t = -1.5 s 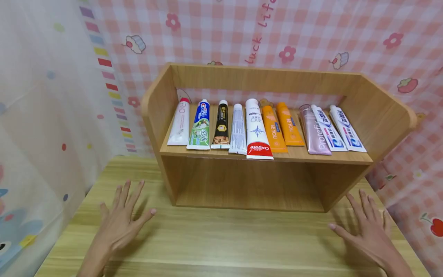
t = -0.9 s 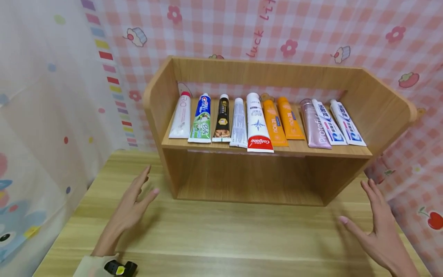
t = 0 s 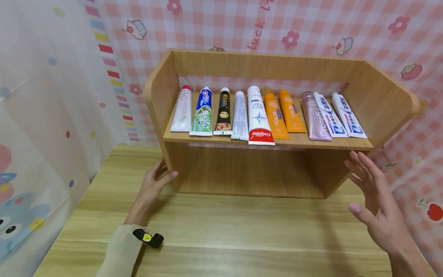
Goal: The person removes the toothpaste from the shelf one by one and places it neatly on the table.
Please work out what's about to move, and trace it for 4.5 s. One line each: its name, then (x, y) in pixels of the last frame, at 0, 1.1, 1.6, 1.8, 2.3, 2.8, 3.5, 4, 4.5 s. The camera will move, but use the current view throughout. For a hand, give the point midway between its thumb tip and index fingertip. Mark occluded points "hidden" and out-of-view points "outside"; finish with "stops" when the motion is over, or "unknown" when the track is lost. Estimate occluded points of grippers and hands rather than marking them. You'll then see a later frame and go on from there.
right hand: (345, 176) (318, 136) (309, 116) (303, 109) (284, 98) (274, 98) (266, 108) stops

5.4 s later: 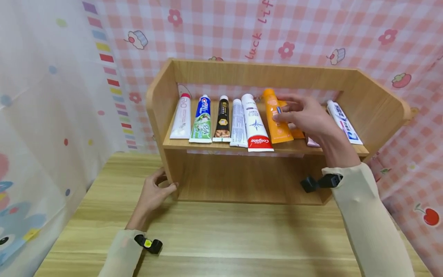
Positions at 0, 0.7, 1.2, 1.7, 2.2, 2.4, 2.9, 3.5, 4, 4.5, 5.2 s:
orange toothpaste tube: (276, 117) (291, 137) (296, 165) (294, 181) (288, 196) (284, 203) (271, 216) (265, 229) stops
right hand: (271, 108) (287, 125) (291, 152) (290, 168) (284, 182) (280, 189) (266, 204) (262, 216) (262, 215) (262, 213) (271, 186)

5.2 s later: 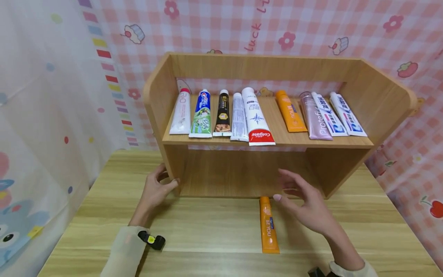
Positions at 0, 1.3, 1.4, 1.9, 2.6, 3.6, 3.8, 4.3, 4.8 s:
orange toothpaste tube: (291, 112) (291, 112) (291, 112) (291, 112) (291, 112) (279, 114) (278, 116) (280, 110) (286, 114)
right hand: (273, 182) (298, 144) (300, 137) (304, 104) (293, 86) (271, 109) (270, 112) (276, 105) (283, 106)

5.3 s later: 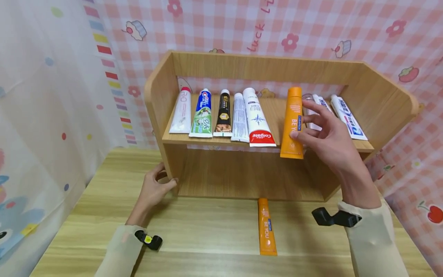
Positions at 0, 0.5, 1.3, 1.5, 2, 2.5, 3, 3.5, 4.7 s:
orange toothpaste tube: (293, 124) (295, 139) (304, 170) (303, 181) (294, 202) (288, 222) (287, 227) stops
right hand: (290, 119) (294, 135) (302, 164) (301, 175) (291, 193) (284, 211) (283, 217) (278, 214) (281, 191)

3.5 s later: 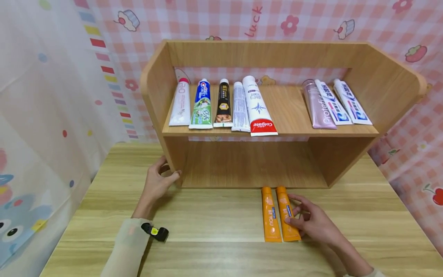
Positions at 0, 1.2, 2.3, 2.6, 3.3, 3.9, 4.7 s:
right hand: (282, 204) (284, 181) (291, 168) (296, 152) (292, 105) (274, 93) (254, 98)

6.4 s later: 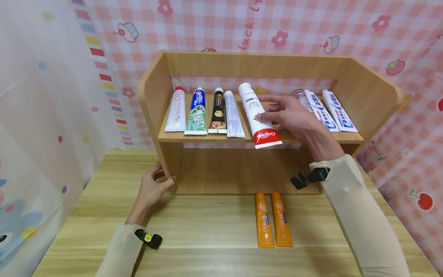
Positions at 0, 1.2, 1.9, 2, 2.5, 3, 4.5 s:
white and red Colgate toothpaste tube: (258, 116) (271, 107) (273, 136) (273, 143) (279, 168) (283, 190) (302, 225)
right hand: (253, 109) (273, 102) (276, 132) (276, 138) (279, 161) (281, 180) (297, 213)

